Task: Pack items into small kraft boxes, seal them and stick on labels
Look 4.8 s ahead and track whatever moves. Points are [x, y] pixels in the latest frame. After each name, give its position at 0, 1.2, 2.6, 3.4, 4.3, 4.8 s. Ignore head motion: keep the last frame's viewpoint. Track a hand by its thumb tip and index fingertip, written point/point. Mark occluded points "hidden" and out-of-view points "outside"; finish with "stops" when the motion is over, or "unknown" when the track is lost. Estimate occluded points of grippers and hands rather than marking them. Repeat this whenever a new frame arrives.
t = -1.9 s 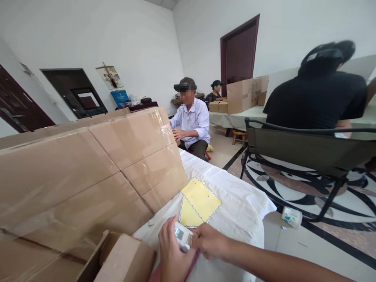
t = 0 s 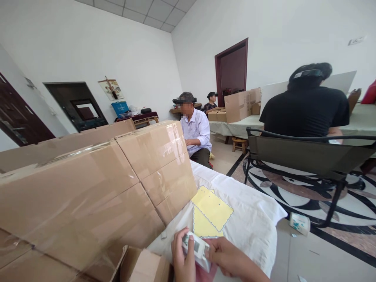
small white label printer: [197, 250] [197, 233] hidden hidden [195, 248] [195, 248]
small kraft box with red contents: [143, 267] [143, 267] outside outside outside outside
small blue-edged label: hidden hidden [132, 275] [158, 266] outside outside
left hand: [189, 236]/[187, 231] [188, 225]/[188, 221] outside outside unknown
right hand: [202, 254]/[213, 258] [213, 234]/[223, 240] outside/[141, 232] outside/[169, 224] [216, 208]/[220, 199] [226, 206]/[222, 204]

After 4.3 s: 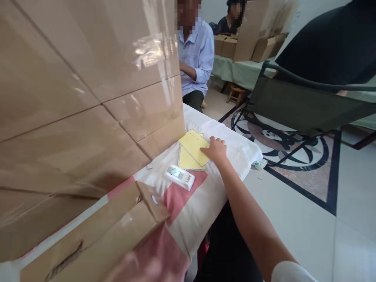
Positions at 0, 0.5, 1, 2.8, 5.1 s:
small kraft box with red contents: [97, 239] [97, 239] [97, 239] [97, 239] outside
small blue-edged label: [154, 200] [154, 200] [154, 200] [154, 200] [131, 271]
right hand: [204, 148]/[209, 142] [215, 147]/[211, 145] [174, 157]/[172, 160] [158, 189]/[163, 191] [131, 280]/[123, 242]

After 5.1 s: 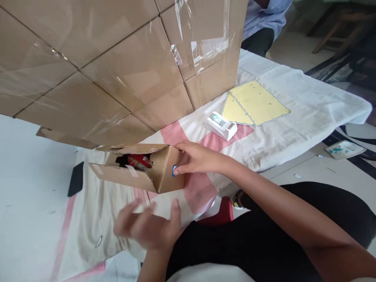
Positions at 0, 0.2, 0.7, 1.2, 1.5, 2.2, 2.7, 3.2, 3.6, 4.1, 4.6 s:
small kraft box with red contents: [141, 168] [133, 177] [132, 175] [129, 174] [128, 176] [125, 176] [124, 177] [125, 178] [121, 180] [120, 177] [126, 175]
small blue-edged label: [175, 171] [168, 181] [164, 183] [162, 183] [164, 181] [164, 179] [164, 182] [174, 189] [177, 187] [177, 185] [259, 98]
left hand: [184, 202]/[162, 201] [173, 183]/[122, 191] [165, 183]/[115, 190] [165, 184]/[121, 191] [168, 185]/[126, 193] [170, 186]/[132, 187] [169, 186]/[133, 186] [164, 190]/[136, 186] [156, 196]/[136, 186] [150, 194]/[126, 186] [160, 195]/[126, 191]
right hand: [174, 174]/[170, 154] [168, 182]/[169, 165] [167, 178]/[171, 166] [162, 177]/[170, 167] [167, 181]/[168, 160] [167, 181]/[165, 180] [168, 182]/[167, 184] [175, 188]/[173, 184] [179, 185]/[177, 182] [178, 188]/[175, 187] [255, 97]/[255, 101]

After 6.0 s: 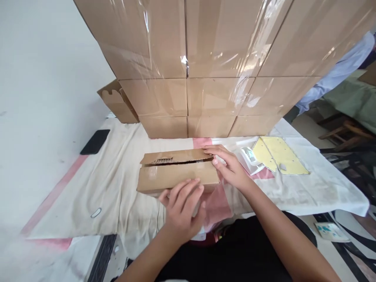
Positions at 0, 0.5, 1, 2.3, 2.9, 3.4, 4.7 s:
small kraft box with red contents: [178, 171] [179, 171] [179, 172] [183, 171] [191, 171] [199, 174] [192, 172]
left hand: [200, 200]/[204, 188] [196, 177]/[191, 163] [198, 165]/[198, 167] [201, 176]/[202, 171] [200, 172]/[205, 167] [206, 171]/[209, 173] [197, 159]/[195, 164]
right hand: [211, 160]/[201, 153] [212, 155]/[202, 150] [213, 159]/[203, 154] [218, 162]/[213, 155] [221, 170]/[218, 157] [225, 177]/[220, 161] [212, 174]/[203, 162]

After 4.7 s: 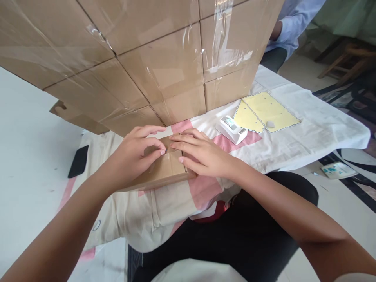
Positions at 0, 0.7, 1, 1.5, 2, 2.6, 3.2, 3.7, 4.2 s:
small kraft box with red contents: [157, 164] [164, 165] [153, 164] [169, 156] [269, 102] [373, 90] [288, 57] [271, 42] hidden
left hand: [161, 149]/[164, 154] [158, 164]/[167, 152] [169, 182]/[169, 156] [179, 170]/[186, 148] [285, 144]/[315, 104] [318, 179]/[319, 179] [318, 180]/[321, 182] unknown
right hand: [179, 159]/[168, 149] [180, 191]/[166, 146] [173, 182]/[170, 150] [184, 180]/[182, 151] [286, 157]/[337, 115] outside [289, 69]/[303, 58] [253, 56]/[262, 45] [277, 69]/[286, 45]

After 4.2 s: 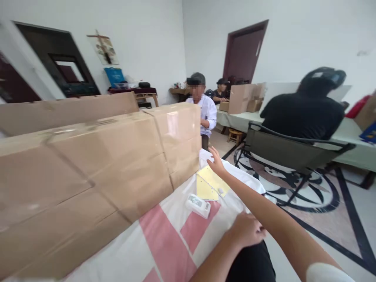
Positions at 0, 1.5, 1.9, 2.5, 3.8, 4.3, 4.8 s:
left hand: [272, 239]/[274, 242] outside unknown
right hand: [209, 160]/[208, 149] outside unknown

